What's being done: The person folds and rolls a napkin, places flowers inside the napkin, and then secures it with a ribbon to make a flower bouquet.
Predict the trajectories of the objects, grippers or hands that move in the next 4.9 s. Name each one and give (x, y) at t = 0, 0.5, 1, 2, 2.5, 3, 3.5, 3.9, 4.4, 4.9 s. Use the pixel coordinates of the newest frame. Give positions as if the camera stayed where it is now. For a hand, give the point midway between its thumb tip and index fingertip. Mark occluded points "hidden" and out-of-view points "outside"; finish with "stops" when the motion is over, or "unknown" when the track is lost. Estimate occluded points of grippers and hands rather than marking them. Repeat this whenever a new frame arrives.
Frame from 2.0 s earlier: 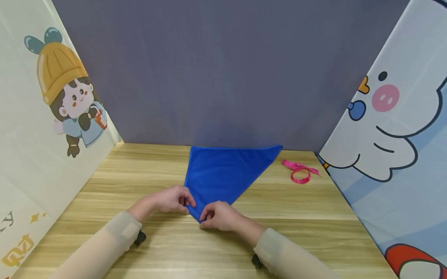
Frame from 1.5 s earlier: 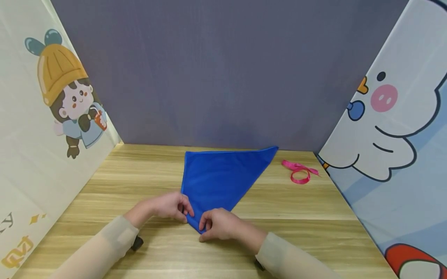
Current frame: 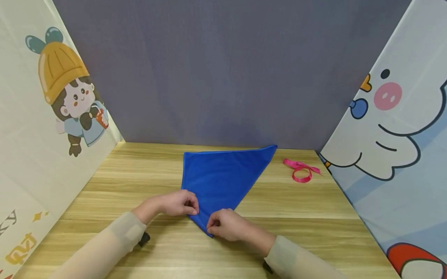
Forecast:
right hand: (209, 234) (209, 233) (207, 237) (214, 229) (214, 227) (214, 228) (212, 227) (208, 227) (210, 227) (214, 221)

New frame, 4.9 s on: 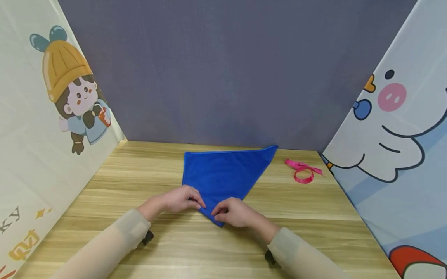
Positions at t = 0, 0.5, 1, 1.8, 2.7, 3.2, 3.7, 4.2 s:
left hand: (204, 210) (204, 206) (206, 207) (206, 217) (207, 215) (207, 216) stops
right hand: (214, 220) (216, 216) (215, 217) (215, 224) (217, 224) (216, 226) (215, 230) (216, 226)

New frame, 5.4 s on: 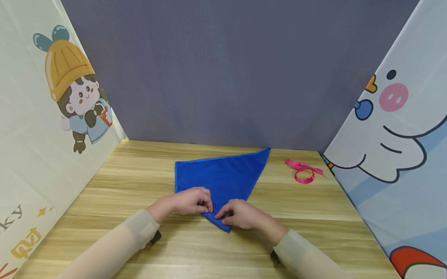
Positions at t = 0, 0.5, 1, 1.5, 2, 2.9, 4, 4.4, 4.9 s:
left hand: (210, 214) (210, 218) (213, 224) (214, 225) (214, 219) (215, 221) (217, 221) (217, 222) (217, 225)
right hand: (220, 223) (217, 227) (222, 232) (225, 232) (229, 226) (227, 228) stops

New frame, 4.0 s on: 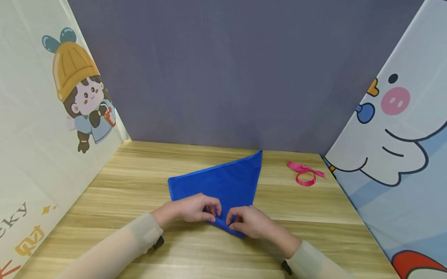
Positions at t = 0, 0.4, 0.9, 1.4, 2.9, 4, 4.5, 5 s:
right hand: (230, 229) (230, 230) (231, 231) (232, 235) (236, 229) (242, 229) (243, 224) (242, 223)

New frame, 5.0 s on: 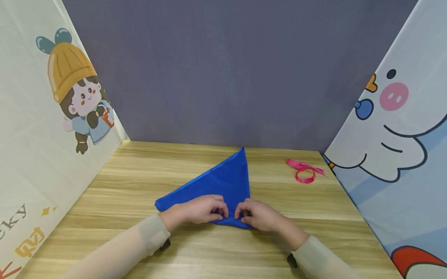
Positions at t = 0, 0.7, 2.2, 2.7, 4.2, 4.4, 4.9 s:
left hand: (226, 220) (220, 221) (218, 216) (219, 214) (218, 208) stops
right hand: (241, 221) (238, 225) (237, 217) (236, 218) (236, 212) (236, 211) (235, 215)

